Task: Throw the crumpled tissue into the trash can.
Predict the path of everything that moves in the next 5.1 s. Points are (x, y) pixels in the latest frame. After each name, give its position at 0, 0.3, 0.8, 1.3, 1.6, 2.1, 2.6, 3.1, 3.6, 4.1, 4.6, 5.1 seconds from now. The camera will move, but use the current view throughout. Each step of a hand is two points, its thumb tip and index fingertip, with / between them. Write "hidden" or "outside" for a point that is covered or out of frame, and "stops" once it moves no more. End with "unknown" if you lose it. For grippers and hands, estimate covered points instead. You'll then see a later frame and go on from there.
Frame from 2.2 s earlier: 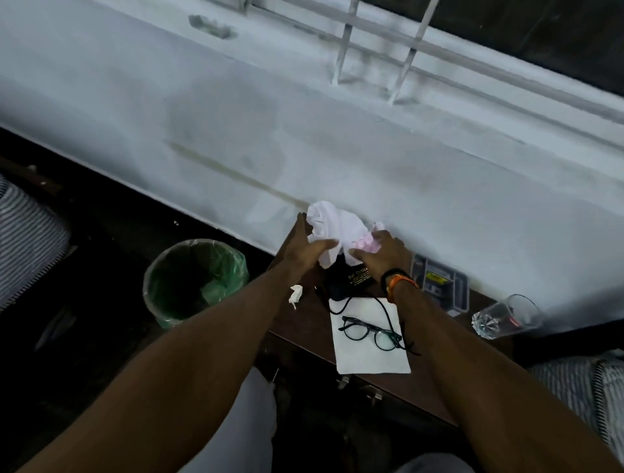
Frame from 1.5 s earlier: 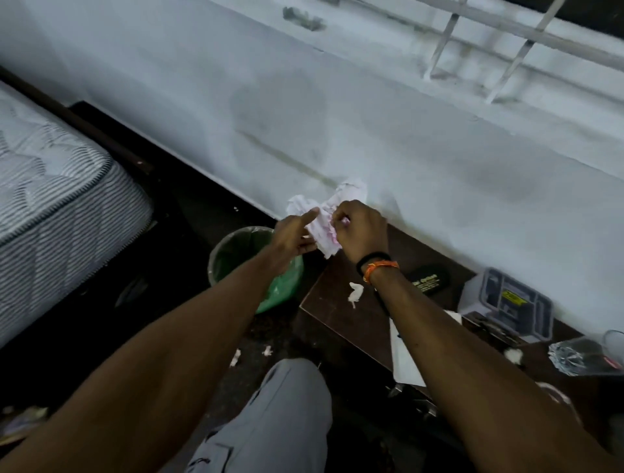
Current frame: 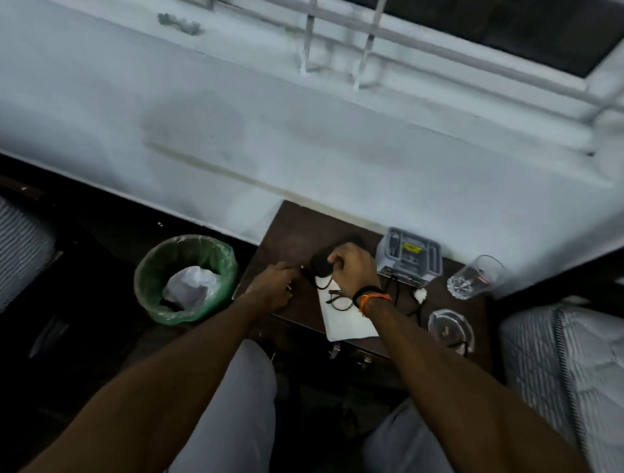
small white tissue scrap: (290, 288) (313, 281) (357, 268) (348, 264) (358, 263) (258, 262) (174, 268) hidden hidden hidden hidden hidden
small white tissue scrap: (420, 295) (420, 295) (449, 304) (449, 304) (408, 292) (317, 265) (215, 263) hidden hidden hidden hidden hidden
small white tissue scrap: (201, 362) (201, 362) (201, 362) (201, 362) (201, 362) (201, 362) (201, 362) (201, 362) (200, 358) (190, 361) (179, 364) (174, 289)
small white tissue scrap: (234, 349) (234, 349) (234, 349) (234, 349) (234, 349) (234, 349) (234, 349) (234, 349) (228, 353) (232, 360) (203, 358) hidden
left hand: (286, 293)/(297, 277) (298, 287)/(302, 283) (346, 272)/(355, 269) (344, 271)/(348, 267) (343, 265)/(348, 260) (250, 259)/(255, 254) (180, 276)/(185, 265) (172, 285)/(169, 277) (190, 351)/(189, 348) (200, 376)/(197, 369) (178, 360)/(177, 357) (164, 298)/(157, 292)
right hand: (343, 264)/(332, 263) (400, 283)/(388, 282) (445, 307)/(433, 297) (448, 302)/(446, 298) (450, 282)/(446, 286) (317, 255)/(311, 257) (227, 264)/(223, 262) (199, 271)/(197, 264) (222, 348)/(219, 349) (229, 367)/(225, 362) (199, 357)/(194, 362) (196, 284)/(192, 276)

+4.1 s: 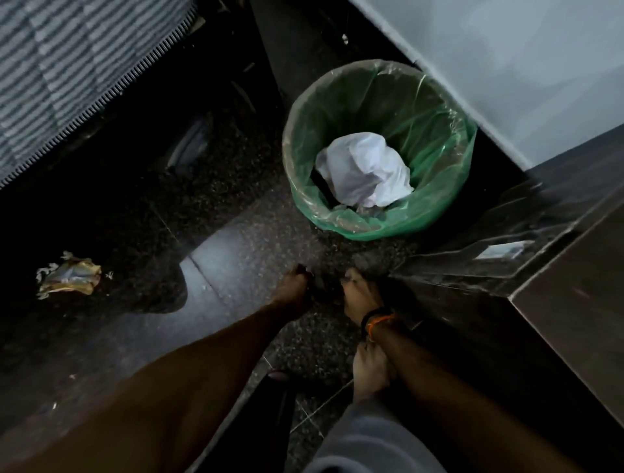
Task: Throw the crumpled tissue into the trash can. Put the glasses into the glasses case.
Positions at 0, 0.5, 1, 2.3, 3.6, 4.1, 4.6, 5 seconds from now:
small white tissue scrap: (302, 265) (288, 261) (317, 161) hidden hidden hidden hidden hidden
small white tissue scrap: (348, 280) (320, 282) hidden hidden hidden hidden hidden hidden
left hand: (307, 290)/(307, 277) (289, 270)/(289, 265) (301, 178)/(292, 161) unknown
right hand: (347, 299)/(343, 286) (319, 290)/(309, 292) (374, 179)/(367, 155) unknown

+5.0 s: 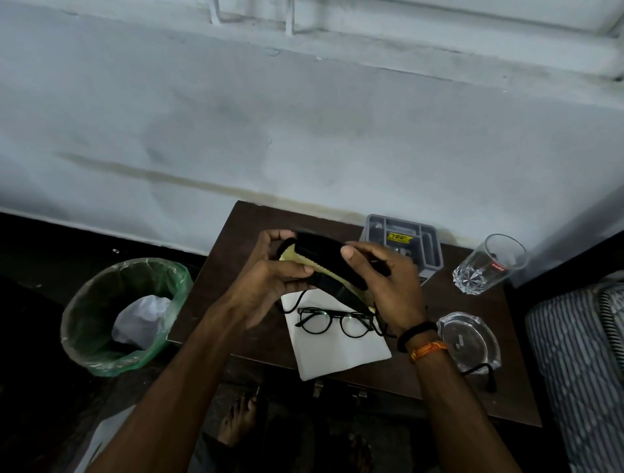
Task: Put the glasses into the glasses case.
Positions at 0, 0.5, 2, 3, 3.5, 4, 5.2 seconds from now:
black glasses case: (328, 265) (344, 268) (310, 235) (335, 246) (335, 234) (338, 252) (256, 238)
black-framed glasses: (335, 321) (335, 321) (350, 249) (328, 261) (334, 248) (335, 251) hidden
left hand: (307, 275)/(296, 237) (318, 297)/(329, 237) (298, 275)/(290, 219) (326, 289)/(324, 229) (310, 270)/(311, 219) (316, 271)/(316, 228) (247, 251)/(233, 241)
right hand: (349, 249)/(345, 244) (379, 230)/(378, 229) (364, 252)/(361, 246) (349, 268)/(345, 255) (400, 226)/(410, 213) (372, 238)/(371, 238) (353, 258)/(354, 254)

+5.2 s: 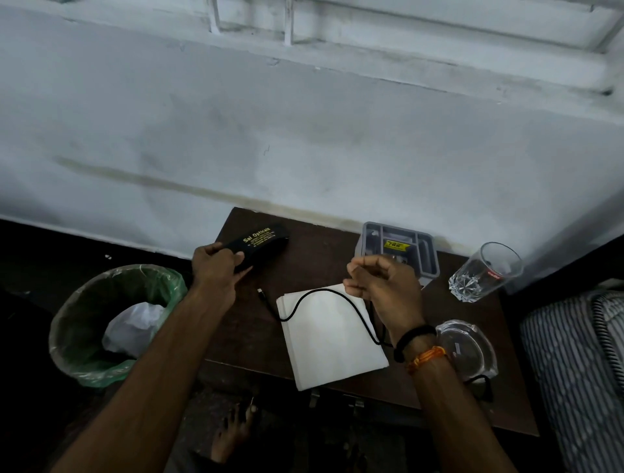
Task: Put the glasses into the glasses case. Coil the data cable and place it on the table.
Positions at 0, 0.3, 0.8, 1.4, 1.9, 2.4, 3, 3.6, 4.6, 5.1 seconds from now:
black data cable: (369, 328) (369, 328) (369, 328) (314, 275) (354, 240) (337, 245) (322, 234) (358, 260) (314, 237) (318, 240)
left hand: (245, 258)/(230, 247) (242, 253)/(231, 248) (243, 241)/(231, 242) (315, 286)/(305, 262) (335, 260)/(328, 280) (343, 265)/(360, 225) (327, 249)/(320, 210) (353, 281)/(373, 255) (320, 245)/(328, 222) (320, 250)/(336, 230)
right hand: (353, 266)/(353, 262) (341, 280)/(342, 279) (309, 316)/(312, 306) (323, 289)/(315, 277) (381, 258)/(372, 241) (351, 265)/(347, 245) (340, 263)/(353, 282) (382, 243)/(376, 249) (335, 276)/(344, 305) (326, 289)/(336, 312)

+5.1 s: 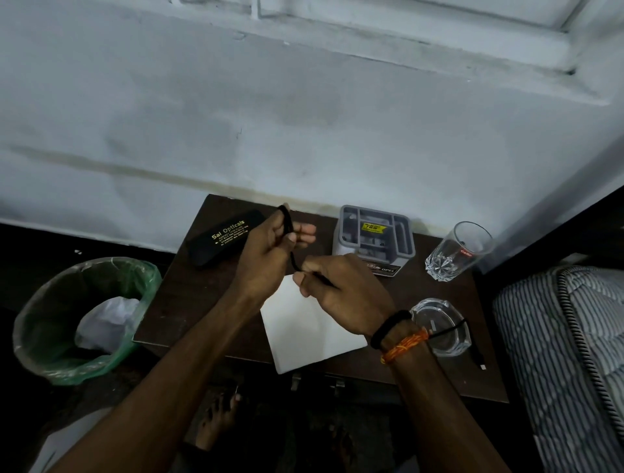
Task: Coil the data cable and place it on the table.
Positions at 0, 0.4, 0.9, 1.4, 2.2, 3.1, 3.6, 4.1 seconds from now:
black data cable: (287, 220) (324, 241) (322, 239) (292, 217) (326, 234) (319, 236) (303, 215) (277, 208)
left hand: (293, 233)/(307, 211) (318, 240)/(337, 250) (320, 246)/(340, 242) (303, 233)/(307, 206) (325, 238)/(337, 251) (324, 247)/(336, 249) (313, 229)/(325, 206) (283, 211)/(291, 197)
right hand: (298, 271)/(309, 293) (337, 234)/(334, 244) (346, 235)/(331, 244) (308, 264)/(312, 287) (363, 238)/(348, 237) (349, 230)/(333, 229) (332, 254)/(319, 256) (304, 253)/(315, 273)

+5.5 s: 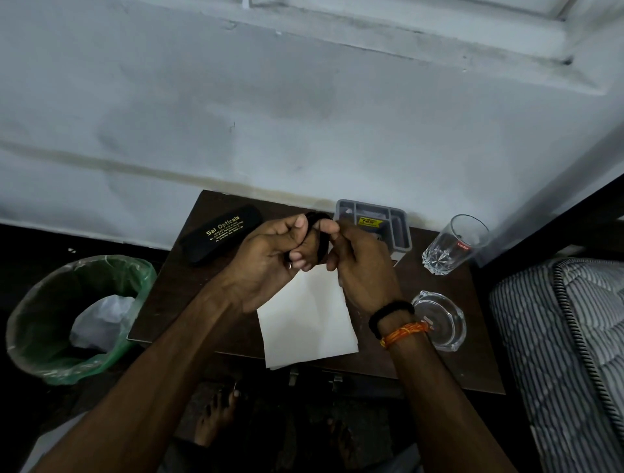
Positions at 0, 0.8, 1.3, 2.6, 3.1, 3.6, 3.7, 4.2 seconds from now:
black data cable: (318, 229) (297, 227) (302, 248) (313, 257) (313, 243) (312, 252) (311, 256) (320, 258)
left hand: (310, 221)/(337, 232) (305, 230)/(313, 221) (310, 241)/(312, 257) (317, 239)/(319, 239) (318, 253)/(320, 231) (311, 246)/(314, 229) (312, 248)/(314, 233) (313, 246)/(323, 235)
right hand: (336, 235)/(322, 229) (299, 255)/(296, 254) (314, 245)/(316, 246) (330, 231)/(330, 240) (340, 224)/(337, 234) (337, 235)/(334, 244) (337, 243)/(335, 249) (344, 231)/(336, 234)

